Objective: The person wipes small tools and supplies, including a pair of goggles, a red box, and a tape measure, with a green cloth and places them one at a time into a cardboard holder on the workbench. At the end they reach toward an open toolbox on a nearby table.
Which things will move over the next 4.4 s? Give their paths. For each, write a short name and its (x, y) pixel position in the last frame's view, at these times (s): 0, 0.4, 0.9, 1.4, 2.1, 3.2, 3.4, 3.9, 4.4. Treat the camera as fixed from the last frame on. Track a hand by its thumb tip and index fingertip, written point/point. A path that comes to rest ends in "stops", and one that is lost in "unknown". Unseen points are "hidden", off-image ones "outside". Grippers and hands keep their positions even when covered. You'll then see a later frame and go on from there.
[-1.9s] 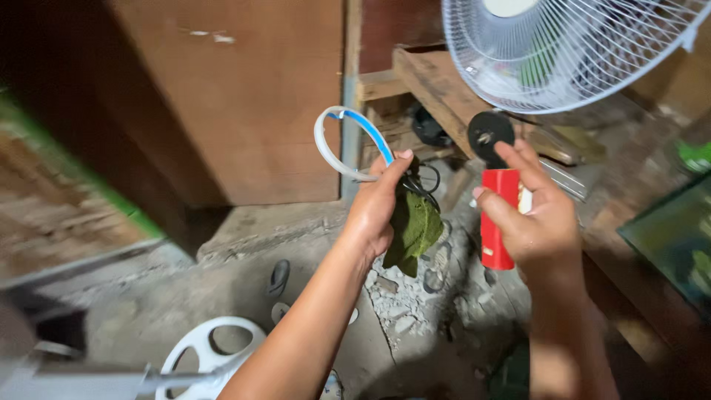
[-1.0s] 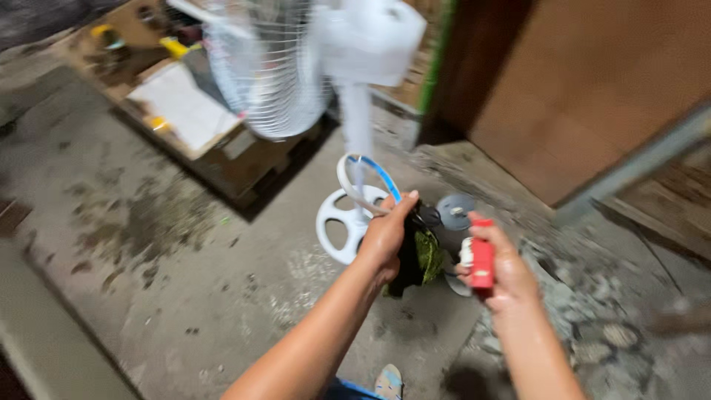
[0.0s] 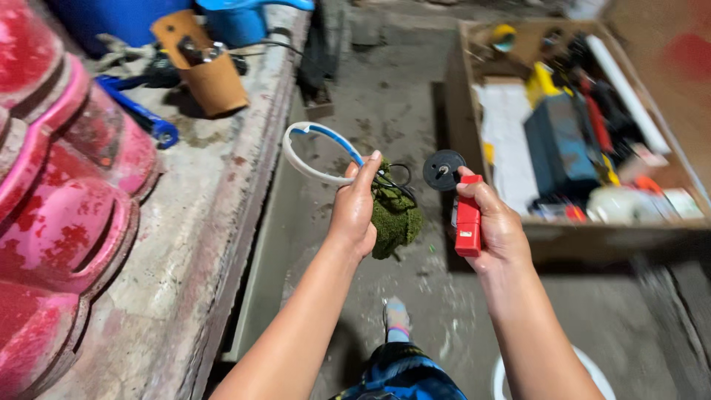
white and blue loop with black wire: (323, 153) (244, 113) (152, 135) (210, 83) (281, 53) (370, 53) (375, 62) (298, 25) (297, 33)
green cloth: (394, 219) (325, 164) (239, 181) (286, 147) (396, 84) (381, 46) (392, 53) (391, 42) (396, 54)
small red box: (469, 216) (370, 128) (230, 127) (184, 114) stops
black and orange disc: (444, 170) (342, 104) (272, 110) (209, 116) stops
small white plug adapter: (454, 213) (363, 185) (269, 156) (193, 132) stops
left hand: (375, 156)/(378, 156) (297, 113)/(305, 119) (202, 127)/(218, 126) (255, 86)/(270, 90) (305, 80)/(309, 73) (374, 83)/(378, 108) (375, 71)/(378, 105) (326, 24)/(342, 38) (327, 39)/(337, 36)
right hand: (464, 187)/(460, 170) (364, 115)/(358, 109) (228, 105)/(232, 121) (300, 115)/(280, 140) (425, 58)/(400, 58) (405, 11)/(380, 24) (421, 5)/(397, 39) (418, 10)/(389, 13) (418, 26)/(404, 22)

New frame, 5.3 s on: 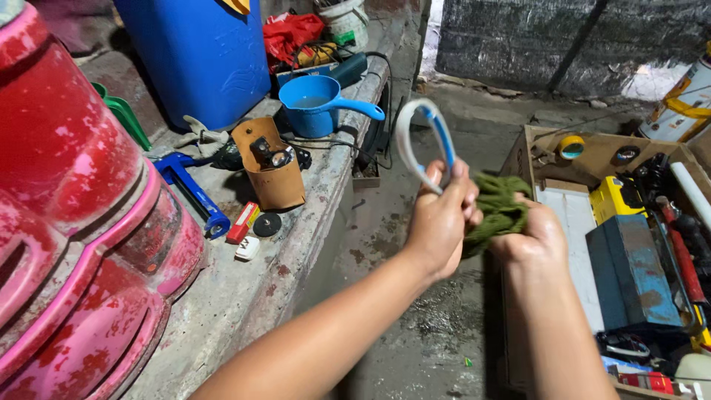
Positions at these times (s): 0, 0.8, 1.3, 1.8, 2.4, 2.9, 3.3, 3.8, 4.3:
white and blue loop with black wire: (427, 144) (417, 160) (385, 149) (449, 204) (417, 167) (393, 215) (441, 253) (392, 203) (350, 180)
green cloth: (493, 209) (539, 201) (544, 214) (518, 203) (441, 247) (514, 206) (491, 188) (479, 210) (417, 239)
left hand: (460, 165)/(460, 175) (441, 196)/(436, 204) (392, 193)/(387, 195) (439, 234)/(423, 221) (431, 204)/(427, 214) (404, 219)/(401, 237) (444, 289)/(420, 293) (382, 216)/(417, 229) (333, 190)/(361, 196)
right hand: (511, 191)/(494, 184) (570, 183)/(555, 176) (565, 200)/(556, 191) (554, 186)/(540, 178) (452, 218)/(447, 193) (517, 202)/(531, 162) (491, 178)/(505, 140) (478, 186)/(488, 169) (416, 214)/(415, 195)

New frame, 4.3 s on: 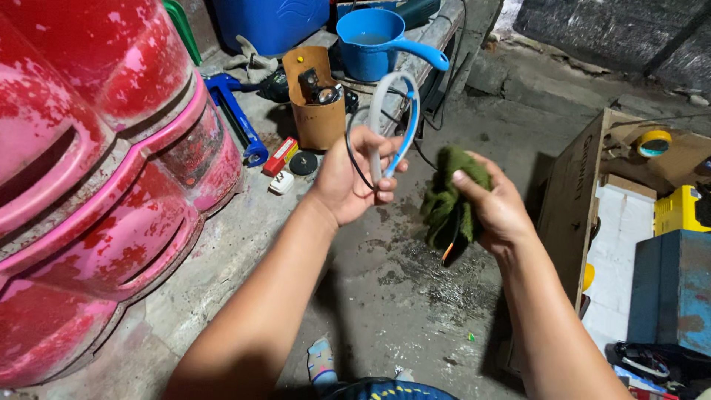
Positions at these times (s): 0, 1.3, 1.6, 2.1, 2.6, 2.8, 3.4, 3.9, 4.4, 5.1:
white and blue loop with black wire: (394, 126) (288, 90) (228, 72) (252, 103) (258, 105) (293, 88) (274, 52) (354, 31) (336, 40) (304, 28)
green cloth: (453, 202) (409, 168) (413, 174) (378, 159) (359, 148) (372, 174) (361, 117) (368, 92) (351, 70) (379, 52)
left hand: (375, 134)/(403, 145) (325, 80)/(335, 86) (260, 54)/(275, 58) (284, 86)/(295, 91) (291, 95)/(303, 101) (323, 99)/(332, 107) (301, 59)/(311, 72) (343, 70)/(337, 50) (337, 76)/(333, 52) (326, 28)/(316, 34)
right hand: (457, 175)/(459, 155) (404, 163)/(408, 127) (400, 155)/(423, 101) (383, 103)/(372, 121) (374, 107)/(361, 125) (355, 112)/(352, 140) (342, 73)/(341, 87) (334, 49)/(339, 52) (319, 8)/outside (366, 26)/(384, 25)

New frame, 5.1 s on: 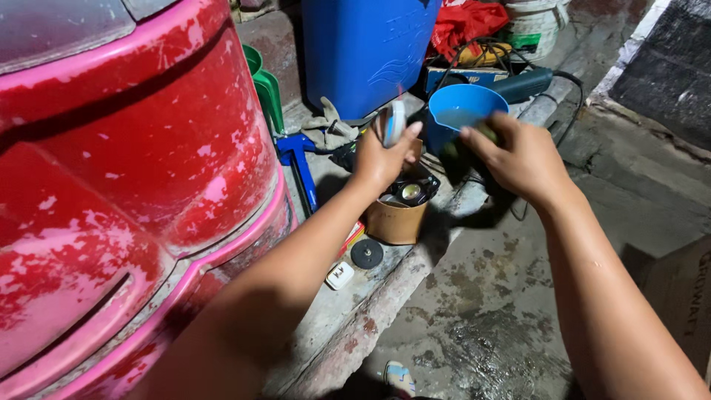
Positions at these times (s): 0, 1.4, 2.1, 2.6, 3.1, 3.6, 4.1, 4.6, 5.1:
white and blue loop with black wire: (393, 124) (386, 172) (391, 171) (386, 168) (376, 171) (377, 186) (376, 190) (383, 195) (383, 195)
green cloth: (475, 167) (424, 229) (403, 217) (405, 219) (433, 221) (442, 245) (450, 248) (469, 250) (460, 268)
black and orange disc: (367, 253) (367, 253) (367, 253) (367, 253) (367, 253) (367, 253) (367, 253) (382, 255) (398, 249)
left hand: (419, 130)/(405, 130) (376, 186)/(380, 171) (391, 191)/(386, 162) (378, 175)/(393, 145) (381, 183)/(384, 153) (378, 188)/(386, 171) (384, 196)/(384, 153) (384, 271)/(373, 237) (404, 238)/(398, 242)
right hand: (468, 140)/(486, 137) (376, 191)/(382, 146) (384, 182)/(391, 151) (382, 182)/(384, 155) (430, 185)/(432, 168) (418, 215)/(432, 188) (457, 200)/(459, 197) (512, 226)/(481, 218) (497, 242)/(460, 230)

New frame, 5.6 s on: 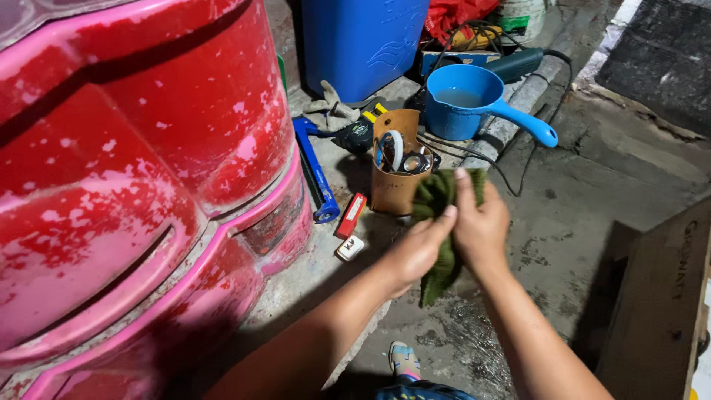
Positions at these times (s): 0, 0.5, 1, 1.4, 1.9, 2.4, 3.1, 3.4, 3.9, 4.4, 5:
green cloth: (442, 222) (459, 217) (485, 220) (518, 213) (508, 208) (507, 208) (497, 209) (477, 201) (465, 222) (448, 211) (454, 184)
black and orange disc: (425, 207) (455, 189) (464, 198) (440, 132) (427, 122) hidden hidden hidden hidden hidden hidden
small white plug adapter: (350, 248) (350, 248) (350, 248) (350, 248) (350, 248) (350, 248) (350, 248) (365, 250) (392, 229) (433, 218) (433, 214)
left hand: (444, 212)/(459, 214) (449, 177)/(439, 155) (452, 194)/(450, 186) (433, 136)/(435, 121) (418, 128)/(427, 130) (420, 136)/(422, 136) (423, 142)/(437, 128) (375, 219)/(370, 216) (397, 233)/(392, 222) (427, 211)/(444, 211) (429, 205)/(438, 189)
right hand: (462, 178)/(458, 183) (467, 193)/(457, 176) (479, 182)/(487, 178) (546, 169)/(535, 171) (525, 171)/(518, 172) (522, 169)/(515, 170) (532, 169)/(503, 171) (527, 176)/(486, 163) (500, 200)/(465, 190) (453, 198)/(462, 184) (453, 193)/(473, 177)

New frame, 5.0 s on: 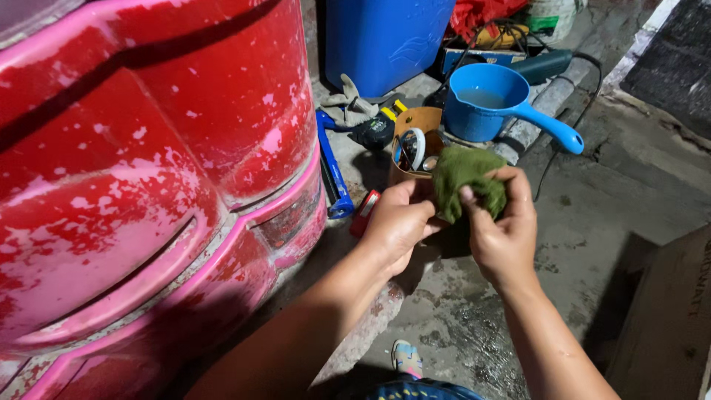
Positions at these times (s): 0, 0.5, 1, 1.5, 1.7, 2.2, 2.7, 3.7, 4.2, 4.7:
green cloth: (468, 183) (487, 209) (508, 219) (554, 217) (550, 217) (552, 208) (529, 209) (516, 235) (512, 222) (532, 223)
small white plug adapter: (445, 212) (445, 207) (496, 197) (497, 206) (491, 212) (505, 198) (510, 186) (519, 214) (531, 203) (545, 189)
left hand: (441, 203)/(451, 188) (468, 187)/(464, 185) (529, 191)/(529, 175) (524, 187)/(521, 177) (517, 196)/(508, 188) (496, 184)/(502, 184) (495, 156)/(485, 180) (503, 160)/(507, 213) (505, 147)/(509, 203) (572, 210)/(521, 190)
right hand: (466, 192)/(487, 177) (518, 181)/(489, 165) (539, 209)/(527, 199) (605, 212)/(598, 209) (627, 211)/(615, 203) (622, 193)/(598, 197) (542, 203)/(536, 199) (532, 208)/(525, 192) (537, 212)/(529, 192) (606, 190)/(604, 194)

